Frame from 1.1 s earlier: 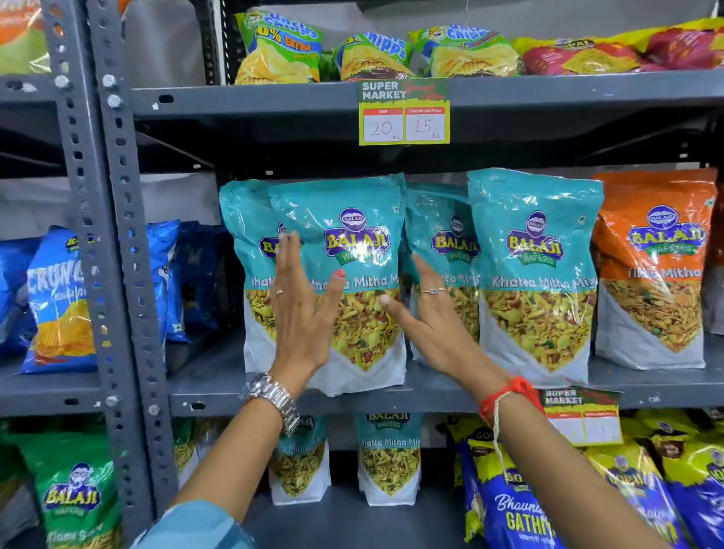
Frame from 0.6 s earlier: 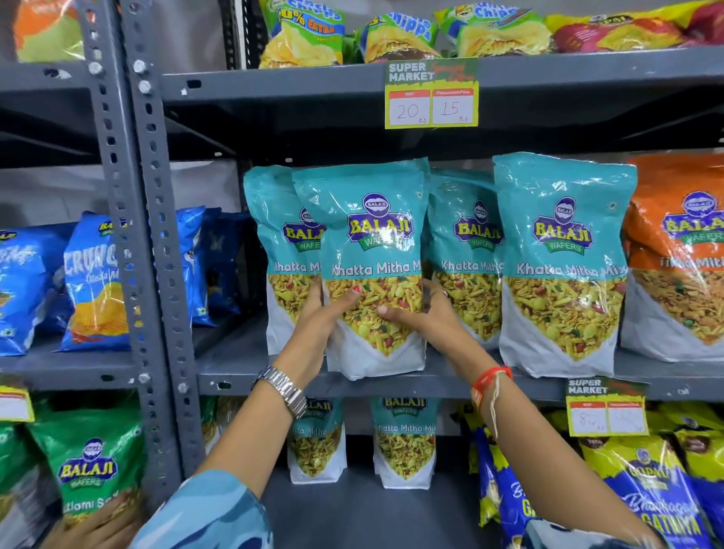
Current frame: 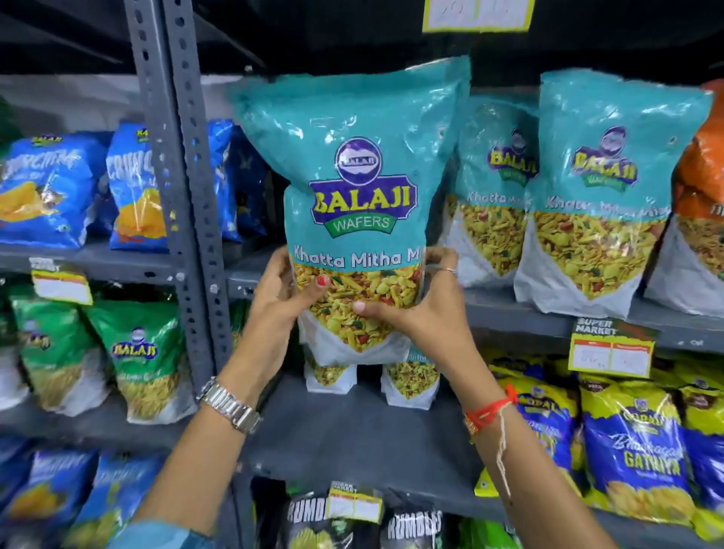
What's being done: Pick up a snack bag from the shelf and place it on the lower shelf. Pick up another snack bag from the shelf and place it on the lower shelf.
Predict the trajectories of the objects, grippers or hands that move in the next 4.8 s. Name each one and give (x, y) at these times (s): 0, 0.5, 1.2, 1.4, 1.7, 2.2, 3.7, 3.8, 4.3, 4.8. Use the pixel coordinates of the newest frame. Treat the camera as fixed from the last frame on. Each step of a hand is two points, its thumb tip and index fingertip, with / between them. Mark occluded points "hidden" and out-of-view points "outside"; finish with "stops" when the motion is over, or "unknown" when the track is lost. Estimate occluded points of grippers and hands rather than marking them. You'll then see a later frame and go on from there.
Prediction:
teal Balaji snack bag: (358, 221) (320, 377) (313, 376) (311, 373) (310, 367) stops
teal Balaji snack bag: (600, 195) (600, 195) (600, 195) (600, 195) (600, 195) (600, 195) (520, 275) (488, 317) (415, 390) (420, 388)
left hand: (334, 283)/(317, 245) (301, 418)/(290, 388) (291, 408)/(282, 377) (290, 402)/(275, 371) (302, 388)/(275, 362) (464, 296)/(450, 267) (512, 353)/(454, 302) (482, 395)/(428, 342) (389, 437)/(366, 404) (396, 430)/(376, 407)
right hand: (352, 306)/(413, 256) (312, 434)/(360, 395) (301, 417)/(339, 397) (299, 415)/(338, 392) (337, 413)/(373, 386) (525, 316)/(563, 299) (506, 377)/(553, 338) (477, 416)/(522, 374) (397, 450)/(437, 428) (400, 444)/(438, 427)

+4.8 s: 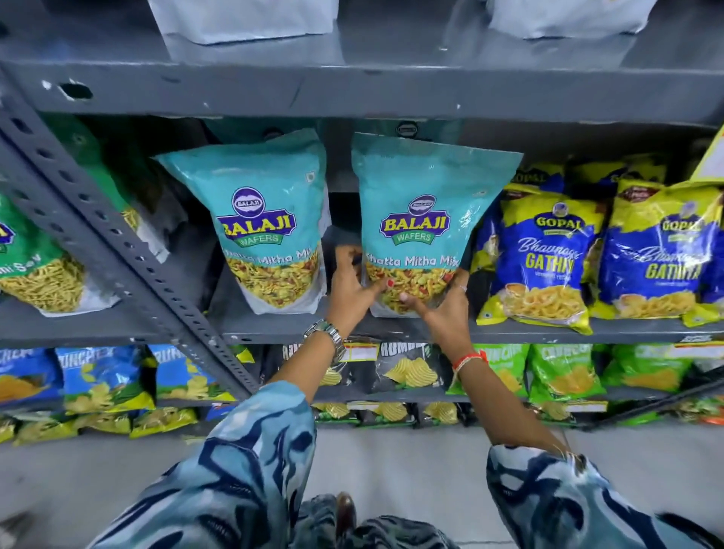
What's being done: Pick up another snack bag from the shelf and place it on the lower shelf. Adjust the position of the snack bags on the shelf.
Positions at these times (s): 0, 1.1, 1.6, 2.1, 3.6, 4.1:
teal Balaji snack bag: (571, 16) (571, 16) (571, 16) outside outside outside
teal Balaji snack bag: (247, 18) (247, 18) (247, 18) (247, 18) outside outside
left hand: (391, 281)/(362, 257) (396, 238)/(372, 209) outside outside outside outside
right hand: (397, 296)/(439, 269) (482, 250)/(510, 231) outside outside outside outside

